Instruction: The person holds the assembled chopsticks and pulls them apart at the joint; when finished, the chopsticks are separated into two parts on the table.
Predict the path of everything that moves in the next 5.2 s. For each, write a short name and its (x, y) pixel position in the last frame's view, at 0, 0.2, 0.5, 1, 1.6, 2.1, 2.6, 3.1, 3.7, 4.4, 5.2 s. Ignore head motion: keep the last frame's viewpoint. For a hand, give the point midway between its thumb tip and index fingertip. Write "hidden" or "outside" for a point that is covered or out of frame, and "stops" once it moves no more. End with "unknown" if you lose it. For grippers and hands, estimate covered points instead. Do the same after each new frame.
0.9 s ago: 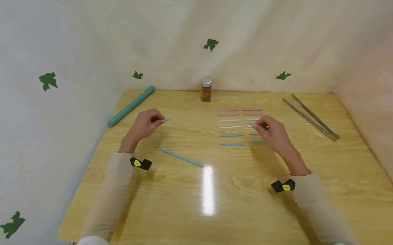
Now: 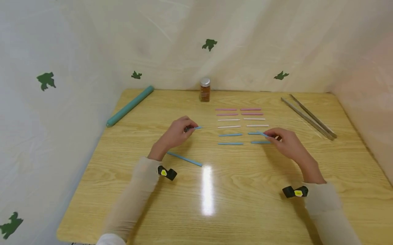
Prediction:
light blue chopstick half: (193, 129) (202, 134) (218, 143) (230, 152) (233, 156) stops
light blue chopstick half: (270, 137) (270, 141) (271, 144) (266, 150) stops
left hand: (197, 129) (206, 134) (220, 143) (232, 151) (234, 154) (235, 154) (236, 154) (225, 146) (193, 137) (172, 148) (171, 153)
right hand: (266, 136) (270, 141) (272, 145) (265, 150) (265, 152) (265, 152) (265, 152) (252, 143) (217, 143) (197, 159) (197, 165)

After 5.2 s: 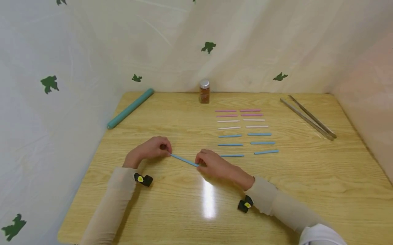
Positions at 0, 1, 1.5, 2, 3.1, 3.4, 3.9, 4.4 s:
light blue chopstick half: (172, 154) (196, 145) (199, 143) hidden (216, 154) (232, 165) (237, 167) (238, 166)
light blue chopstick half: (193, 163) (216, 147) (217, 146) (225, 142) (264, 148) (268, 158) (267, 162) (267, 163)
left hand: (171, 154) (199, 146) (205, 145) unknown
right hand: (197, 166) (212, 148) (213, 147) (224, 143) (264, 149) (266, 158) (266, 162) (265, 164)

